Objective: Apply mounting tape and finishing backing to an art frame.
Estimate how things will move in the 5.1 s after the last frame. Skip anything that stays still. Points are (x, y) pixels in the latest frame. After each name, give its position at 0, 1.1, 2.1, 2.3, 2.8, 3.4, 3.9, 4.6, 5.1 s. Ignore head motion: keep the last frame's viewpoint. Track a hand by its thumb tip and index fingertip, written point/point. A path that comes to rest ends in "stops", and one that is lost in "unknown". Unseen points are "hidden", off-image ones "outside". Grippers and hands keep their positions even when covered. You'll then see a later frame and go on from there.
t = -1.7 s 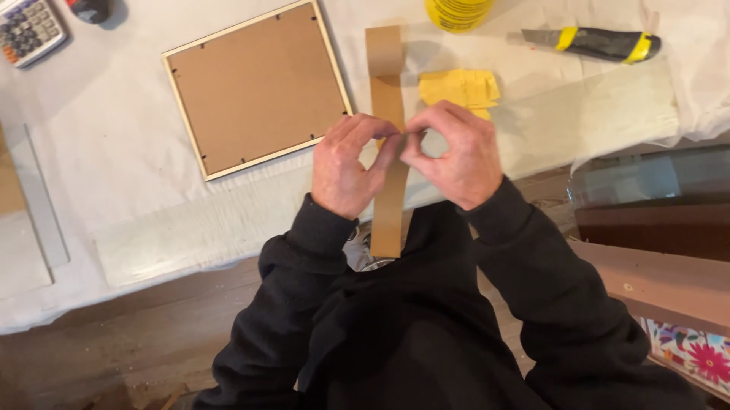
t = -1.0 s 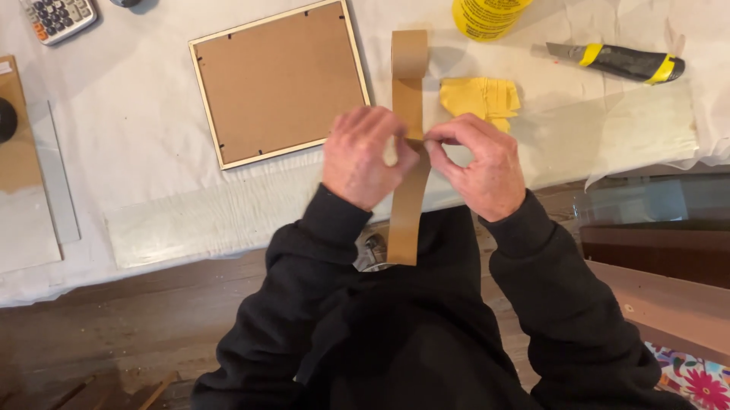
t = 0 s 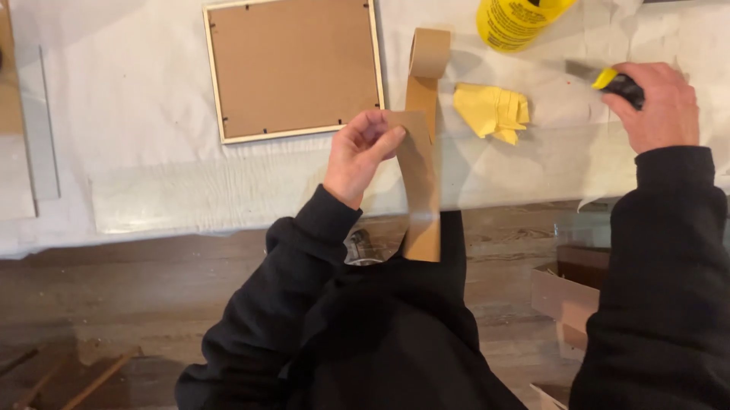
brown paper tape strip: (421, 186) (425, 182) (412, 177) (411, 178) (405, 182) (400, 185) (398, 189) (413, 182) (386, 53)
black and yellow utility knife: (618, 83) (522, 112) (532, 114) (526, 112) (536, 111) (528, 114) (523, 116) (609, 74) (588, 82)
left hand: (398, 132)/(396, 118) (433, 131)/(434, 115) (433, 134)/(432, 116) (435, 138)/(432, 118) (432, 141)/(430, 119) (433, 146)/(433, 120) (432, 149)/(432, 119) (433, 131)/(430, 122) outside
right hand: (612, 98)/(629, 76) (497, 136)/(492, 99) (513, 135)/(509, 100) (507, 137)/(499, 101) (513, 136)/(505, 102) (508, 136)/(495, 105) (501, 136)/(487, 105) (586, 97)/(598, 65) (570, 98)/(581, 70)

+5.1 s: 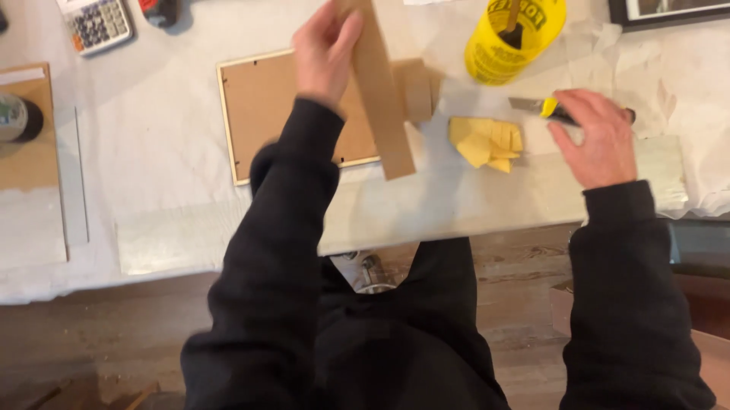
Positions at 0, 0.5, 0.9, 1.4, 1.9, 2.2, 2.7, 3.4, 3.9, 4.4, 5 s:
brown paper tape strip: (378, 89) (349, 205) (323, 219) (293, 218) (293, 218) (293, 218) (293, 218) (293, 218) (303, 235) (304, 232) (315, 229)
foam brush with wooden handle: (513, 17) (513, 17) (513, 17) (513, 17) (529, 1) (548, 10) (565, 8) (411, 213) (277, 241) (328, 235) (400, 225)
left hand: (360, 17)/(355, 21) (296, 155)/(310, 146) (257, 222)/(245, 202) (476, 137)/(413, 43) (539, 65)/outside (522, 76)/outside (522, 75)/outside (279, 256)/(270, 249) (259, 256)/(253, 242) (263, 246)/(259, 241) (263, 244)/(259, 240)
right hand: (550, 127)/(559, 101) (388, 222)/(379, 187) (373, 212)/(368, 197) (550, 19)/(558, 22) outside outside outside (435, 210)/(435, 200) (278, 239)/(283, 230) (331, 233)/(337, 226) (396, 223)/(406, 220)

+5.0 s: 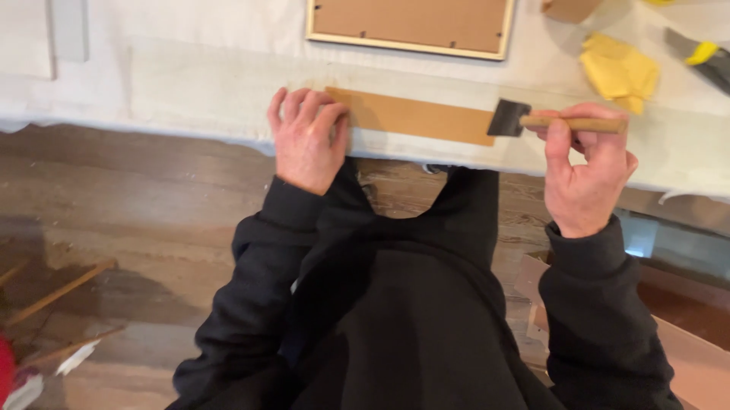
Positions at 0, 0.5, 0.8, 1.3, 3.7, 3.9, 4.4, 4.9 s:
brown paper tape strip: (411, 116) (387, 114) (417, 118) (405, 115) (418, 115) (418, 118) (422, 113) (433, 100)
foam brush with wooden handle: (550, 122) (438, 124) (537, 142) (466, 95) hidden hidden hidden hidden
left hand: (342, 118)/(343, 110) (336, 119)/(339, 113) (345, 119)/(347, 111) (457, 176)/(441, 133) (446, 159)/(454, 117) (447, 159)/(455, 116) (431, 154)/(394, 85) (354, 126)/(341, 64)
right hand: (544, 120)/(556, 119) (438, 124)/(452, 112) (540, 141)/(556, 134) (473, 87)/(480, 74) (664, 57)/(695, 19) (556, 122)/(563, 89) (511, 132)/(506, 120) (514, 104)/(521, 90)

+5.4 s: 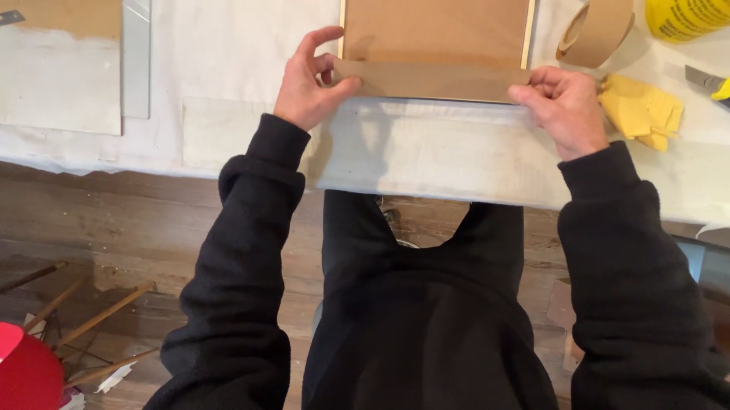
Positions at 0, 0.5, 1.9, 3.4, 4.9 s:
left hand: (351, 84)/(339, 30) (351, 79)/(342, 34) (350, 78)/(337, 46) (349, 74)/(336, 42) (359, 77)/(346, 48)
right hand: (514, 93)/(517, 92) (509, 87)/(508, 86) (506, 96)/(513, 88) (527, 96)/(544, 88) (518, 102)/(535, 93)

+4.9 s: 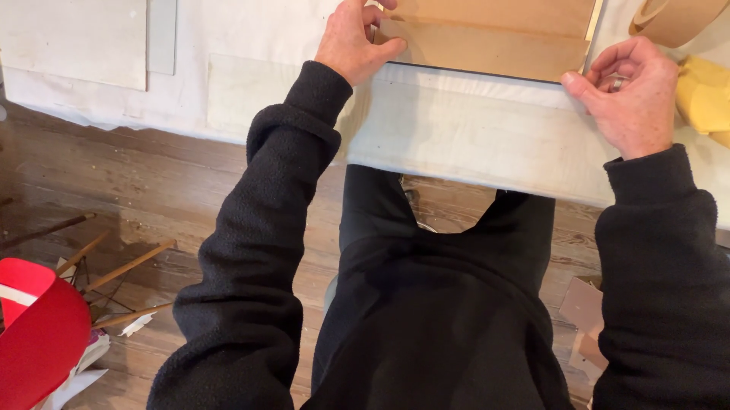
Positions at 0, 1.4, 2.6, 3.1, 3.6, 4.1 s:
left hand: (395, 43)/(384, 9) (396, 45)/(390, 7) (398, 50)/(391, 9) (392, 89)/(378, 62) (398, 93)/(381, 59) (384, 95)/(375, 58)
right hand: (574, 82)/(596, 74) (574, 81)/(597, 73) (576, 79)/(598, 71) (577, 83)/(601, 72) (570, 85)/(588, 87) (424, 116)/(422, 92)

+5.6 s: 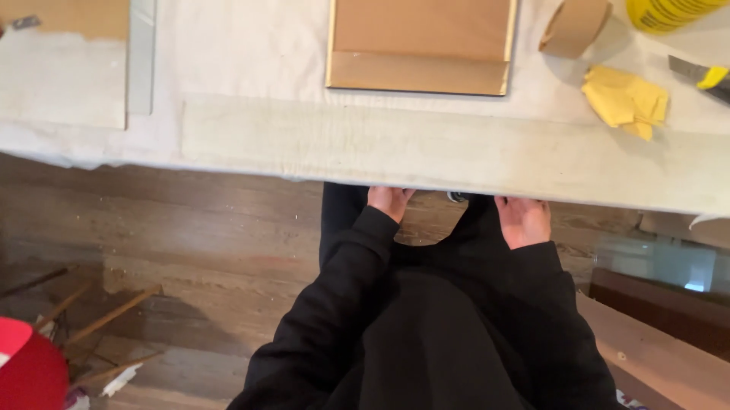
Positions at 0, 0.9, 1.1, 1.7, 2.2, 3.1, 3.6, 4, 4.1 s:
yellow cloth: (625, 99) (625, 99) (625, 99) (625, 99) (570, 118) (368, 83) (398, 86) (383, 88) (429, 93)
left hand: (391, 168)/(397, 158) (549, 305)/(566, 250) (567, 289)/(583, 224) (502, 178)/(522, 182) (345, 126)/(335, 106) (346, 123)/(336, 80) (354, 122)/(332, 79) stops
right hand: (520, 186)/(525, 173) (627, 238)/(564, 168) (627, 268)/(588, 174) (525, 266)/(552, 202) (580, 123)/(570, 95) (368, 102)/(347, 81) (389, 104)/(365, 81) (389, 108)/(367, 82) (435, 114)/(410, 86)

